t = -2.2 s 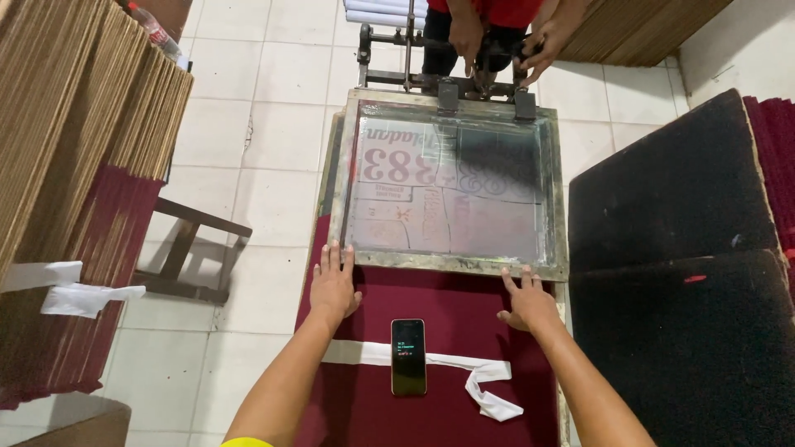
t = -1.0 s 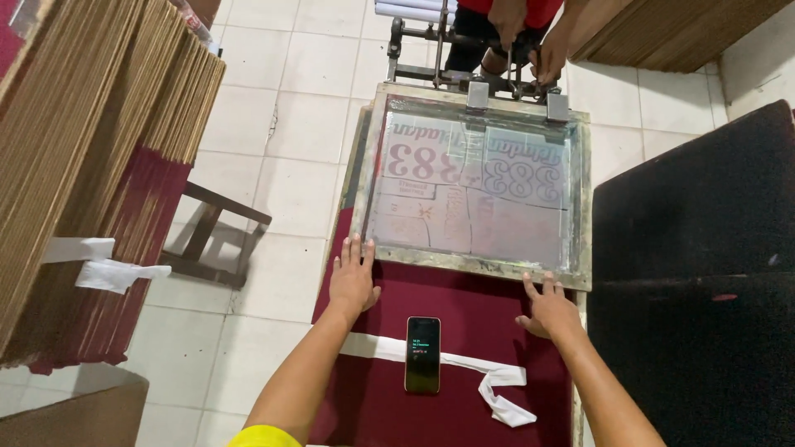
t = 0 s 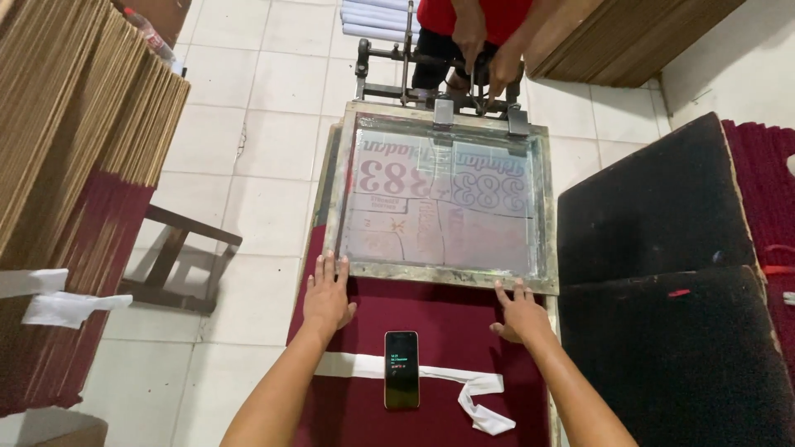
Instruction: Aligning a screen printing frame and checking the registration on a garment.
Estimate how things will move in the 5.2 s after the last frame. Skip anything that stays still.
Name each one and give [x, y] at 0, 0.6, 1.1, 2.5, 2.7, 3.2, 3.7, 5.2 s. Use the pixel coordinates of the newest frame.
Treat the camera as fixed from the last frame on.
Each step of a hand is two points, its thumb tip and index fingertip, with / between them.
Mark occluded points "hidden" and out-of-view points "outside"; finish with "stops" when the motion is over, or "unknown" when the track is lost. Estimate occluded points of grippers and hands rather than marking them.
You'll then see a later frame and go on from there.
left hand: [354, 306]/[344, 261] [354, 305]/[344, 261] [354, 306]/[344, 260] [353, 306]/[343, 261] [353, 307]/[343, 261] [352, 306]/[343, 261] [353, 306]/[342, 261] [361, 279]/[344, 251]

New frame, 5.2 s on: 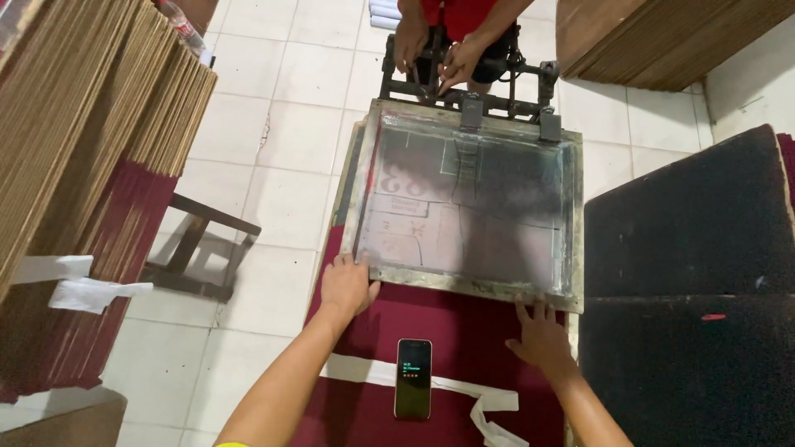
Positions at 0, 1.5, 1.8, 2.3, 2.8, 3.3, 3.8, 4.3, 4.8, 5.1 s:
left hand: [379, 283]/[362, 254] [388, 241]/[361, 202] stops
right hand: [506, 344]/[518, 296] [576, 215]/[583, 250] stops

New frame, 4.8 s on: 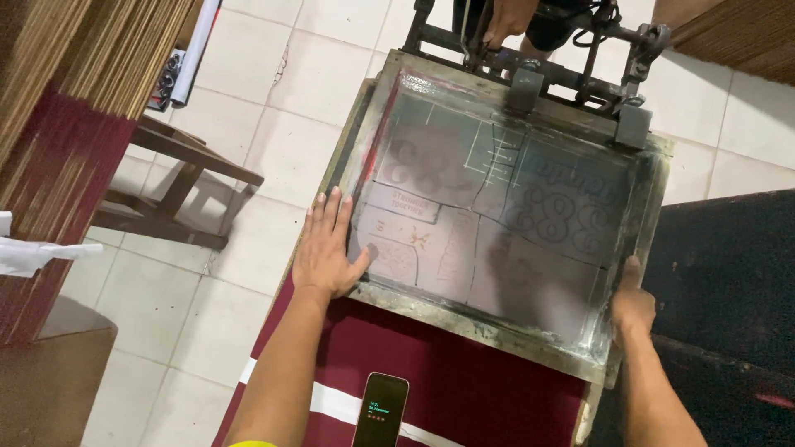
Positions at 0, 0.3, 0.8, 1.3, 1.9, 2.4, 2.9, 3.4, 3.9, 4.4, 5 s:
right hand: [636, 257]/[633, 302] [635, 259]/[629, 300] [636, 260]/[618, 294] [636, 258]/[617, 296] [633, 259]/[608, 300] [634, 259]/[625, 296] [634, 259]/[627, 296] [635, 259]/[626, 299] [630, 257]/[621, 293] [630, 259]/[621, 293] [635, 259]/[627, 296]

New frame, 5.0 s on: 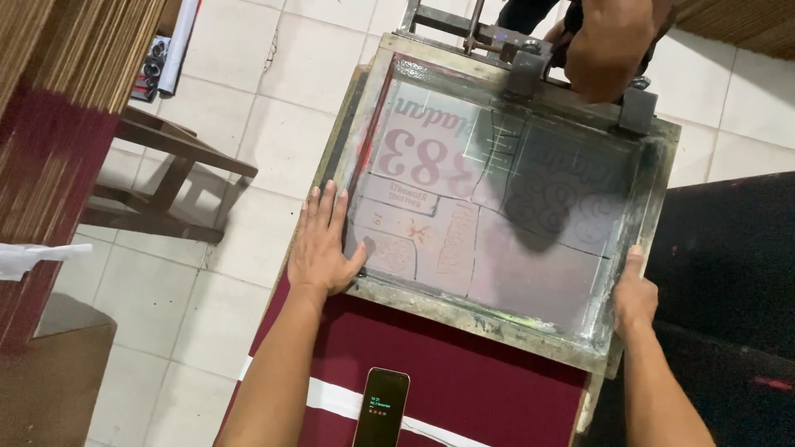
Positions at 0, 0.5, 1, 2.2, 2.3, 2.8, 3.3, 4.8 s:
right hand: [638, 248]/[629, 285] [638, 248]/[629, 287] [637, 248]/[627, 285] [634, 248]/[629, 281] [637, 248]/[653, 289] [637, 247]/[635, 285] [635, 248]/[630, 288] [439, 208]/[449, 208]

